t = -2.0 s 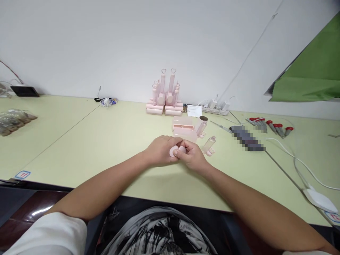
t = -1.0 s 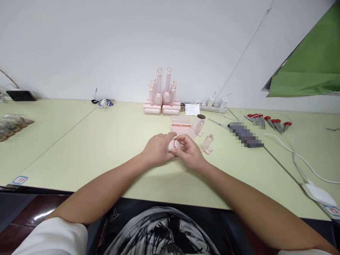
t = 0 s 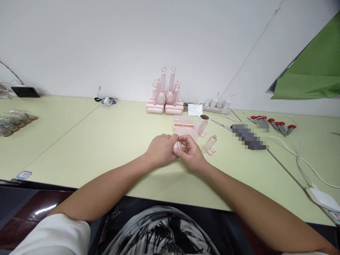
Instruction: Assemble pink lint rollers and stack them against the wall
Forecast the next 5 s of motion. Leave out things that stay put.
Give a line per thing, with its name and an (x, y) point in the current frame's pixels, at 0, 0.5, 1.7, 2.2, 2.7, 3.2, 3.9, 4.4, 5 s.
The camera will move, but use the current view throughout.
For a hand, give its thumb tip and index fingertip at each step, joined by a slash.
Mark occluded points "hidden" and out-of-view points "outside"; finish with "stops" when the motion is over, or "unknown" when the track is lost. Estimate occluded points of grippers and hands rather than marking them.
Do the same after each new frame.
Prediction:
pink lint roller head with white roll: (177, 147) (164, 147) (152, 142) (154, 135) stops
translucent pink handle tube: (210, 143) (210, 143) (205, 147) (200, 149) (187, 160) (180, 144) (168, 135) (169, 136) (176, 145)
pink heart-loop handle cap: (211, 151) (211, 151) (211, 151) (211, 151) (211, 151) (211, 151) (196, 145) (187, 141) (193, 137)
left hand: (177, 151)/(176, 142) (175, 138)/(169, 131) (156, 126)/(153, 130) (160, 124)/(158, 126) (193, 166)/(185, 160) (182, 153)/(179, 149) (178, 141)/(172, 138) (174, 137)/(172, 134) (183, 151)/(185, 145)
right hand: (174, 150)/(177, 142) (178, 145)/(180, 139) (199, 130)/(202, 127) (201, 130)/(201, 132) (197, 132)/(198, 139) (200, 136)/(203, 139) (200, 154)/(202, 153) (189, 139)/(192, 139) (191, 135)/(187, 135)

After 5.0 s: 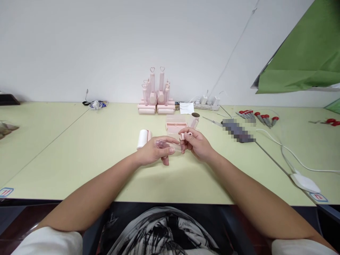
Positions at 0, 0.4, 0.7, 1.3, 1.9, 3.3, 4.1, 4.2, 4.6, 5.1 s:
translucent pink handle tube: (169, 145) (173, 148) (168, 144) (174, 143) (175, 146) (174, 147) (164, 155) (161, 151) (164, 147) (166, 145)
pink heart-loop handle cap: (185, 135) (189, 136) (187, 136) (187, 140) (187, 141) (186, 142) hidden hidden hidden hidden
left hand: (176, 150)/(179, 144) (166, 154)/(180, 142) (170, 144)/(174, 142) (171, 147)/(177, 140) (177, 149)/(175, 152) (174, 152)/(169, 147) (166, 138)/(164, 146) (156, 127)/(154, 135) (153, 143)/(144, 132) (153, 128)/(153, 127)
right hand: (183, 133)/(180, 134) (184, 132)/(182, 133) (186, 133)/(184, 133) (182, 136)/(180, 140) (179, 137)/(186, 149) (177, 136)/(184, 150) (168, 163)/(167, 160) (169, 161)/(167, 158) (171, 156)/(172, 155) (172, 152)/(168, 149)

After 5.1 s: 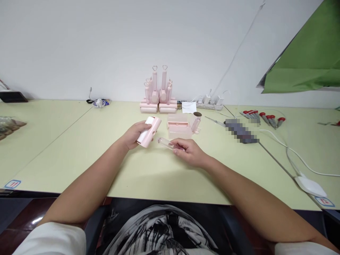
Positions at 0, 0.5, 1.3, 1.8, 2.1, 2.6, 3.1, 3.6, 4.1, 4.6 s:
pink lint roller head with white roll: (149, 132) (152, 135) (156, 137) (156, 139) (159, 141) (162, 143) (161, 139) (164, 136) (165, 132) (166, 132)
translucent pink handle tube: (167, 144) (167, 144) (168, 148) (169, 150) (171, 151) (178, 158) (174, 151) (175, 145) stops
pink heart-loop handle cap: hidden hidden hidden hidden hidden (192, 172) (191, 166) (192, 164) (192, 163) (193, 162)
translucent pink roller cover: (180, 133) (180, 133) (180, 133) (180, 133) (180, 133) (180, 133) (166, 134) (152, 135) (157, 123) (164, 129)
left hand: (154, 126)/(155, 126) (157, 129)/(158, 127) (162, 135)/(160, 130) (165, 137)/(162, 131) (169, 140)/(165, 135) (170, 142)/(168, 135) (168, 137)/(166, 130) (152, 143)/(154, 132) (157, 129)/(158, 128) (166, 145)/(165, 131)
right hand: (173, 151)/(169, 148) (173, 149)/(167, 147) (172, 149)/(167, 152) (171, 149)/(168, 155) (170, 153)/(170, 157) (183, 136)/(182, 130) (172, 155)/(166, 147) (174, 148)/(173, 146) (175, 146)/(174, 144) (173, 144)/(172, 146)

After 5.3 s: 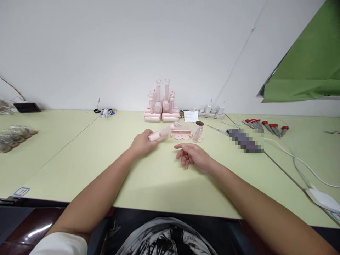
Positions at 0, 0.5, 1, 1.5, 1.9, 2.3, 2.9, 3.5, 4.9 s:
pink lint roller head with white roll: (156, 137) (150, 124) stops
translucent pink handle tube: (166, 131) (148, 116) (147, 109) stops
pink heart-loop handle cap: (175, 125) (147, 110) (146, 102) stops
translucent pink roller cover: (155, 138) (150, 127) (148, 125) stops
white adhesive roll: (198, 130) (198, 130) (198, 130) (198, 130) (205, 127) (223, 113) (194, 130) (186, 136) (180, 137)
round pink end cap: (178, 137) (178, 137) (178, 137) (178, 137) (179, 135) (173, 140) (163, 148) (165, 143) (167, 137)
left hand: (155, 143)/(153, 134) (145, 129)/(145, 123) (148, 126)/(141, 116) (165, 127)/(167, 125) (179, 138)/(177, 138) (178, 152)/(174, 157) (166, 152)/(164, 147) (167, 147)/(165, 145) (167, 140)/(165, 136)
right hand: (180, 146)/(175, 148) (176, 151)/(173, 151) (203, 132)/(202, 128) (204, 134)/(199, 123) (209, 127)/(207, 127) (233, 117)/(231, 119) (204, 128)/(202, 132) (194, 133)/(193, 138) (187, 137)/(185, 143)

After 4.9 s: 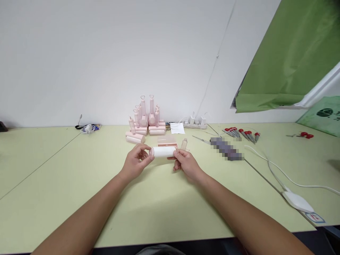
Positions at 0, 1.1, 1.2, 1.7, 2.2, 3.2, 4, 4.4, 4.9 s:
white adhesive roll: (164, 152) (165, 150) (163, 151) (158, 153) (150, 155) (150, 154) (151, 155) (152, 156) (154, 158)
round pink end cap: (152, 152) (155, 145) (153, 147) (145, 150) hidden hidden hidden hidden hidden
round pink end cap: (172, 149) (172, 149) (172, 149) (172, 149) (172, 149) (173, 158) (174, 163) (174, 164) (172, 159)
left hand: (153, 156)/(151, 151) (154, 156)/(156, 146) (155, 156)/(154, 146) (154, 152)/(150, 141) (144, 144)/(145, 148) (143, 146)/(144, 149) (143, 147)/(144, 150) (144, 147)/(145, 150) (147, 149)/(147, 152)
right hand: (173, 150)/(172, 156) (173, 152)/(172, 153) (172, 153)/(171, 155) (167, 163)/(166, 167) (173, 161)/(170, 154) (170, 164)/(170, 157) (174, 166)/(171, 164) (175, 167)/(174, 166) (172, 162)/(169, 159)

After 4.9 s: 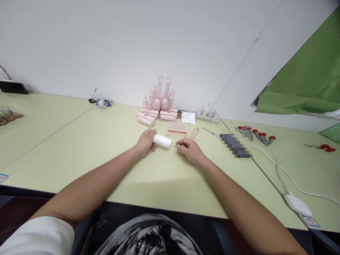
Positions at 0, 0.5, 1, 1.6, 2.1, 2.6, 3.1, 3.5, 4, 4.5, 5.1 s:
white adhesive roll: (162, 141) (165, 142) (166, 143) (164, 139) (163, 134) (173, 146) (169, 148) (165, 142) (158, 134) (157, 131) (164, 144)
round pink end cap: hidden hidden hidden hidden hidden (171, 156) (170, 157) (168, 150) (161, 140) (160, 135) (164, 153)
round pink end cap: (180, 145) (178, 144) (176, 145) (175, 141) (174, 132) (177, 136) hidden hidden hidden hidden hidden
pink roller frame: (177, 132) (177, 132) (177, 132) (177, 132) (177, 132) (177, 132) (177, 132) (177, 132) (174, 132) (170, 134) (173, 140)
left hand: (157, 131)/(156, 134) (159, 133)/(159, 136) (160, 133)/(160, 136) (158, 131)/(159, 134) (158, 129)/(159, 131) (175, 158)/(175, 136) (174, 161)/(172, 136) (172, 150)/(165, 130) (166, 141)/(157, 124) (163, 134)/(155, 120) (168, 155)/(167, 131)
right hand: (179, 148)/(176, 145) (176, 146)/(178, 141) (174, 147)/(177, 142) (175, 146)/(175, 136) (172, 151)/(175, 132) (175, 143)/(173, 138) (174, 144)/(174, 136) (177, 142)/(178, 132) (177, 142)/(177, 134) (176, 144)/(174, 138) (176, 142)/(176, 147)

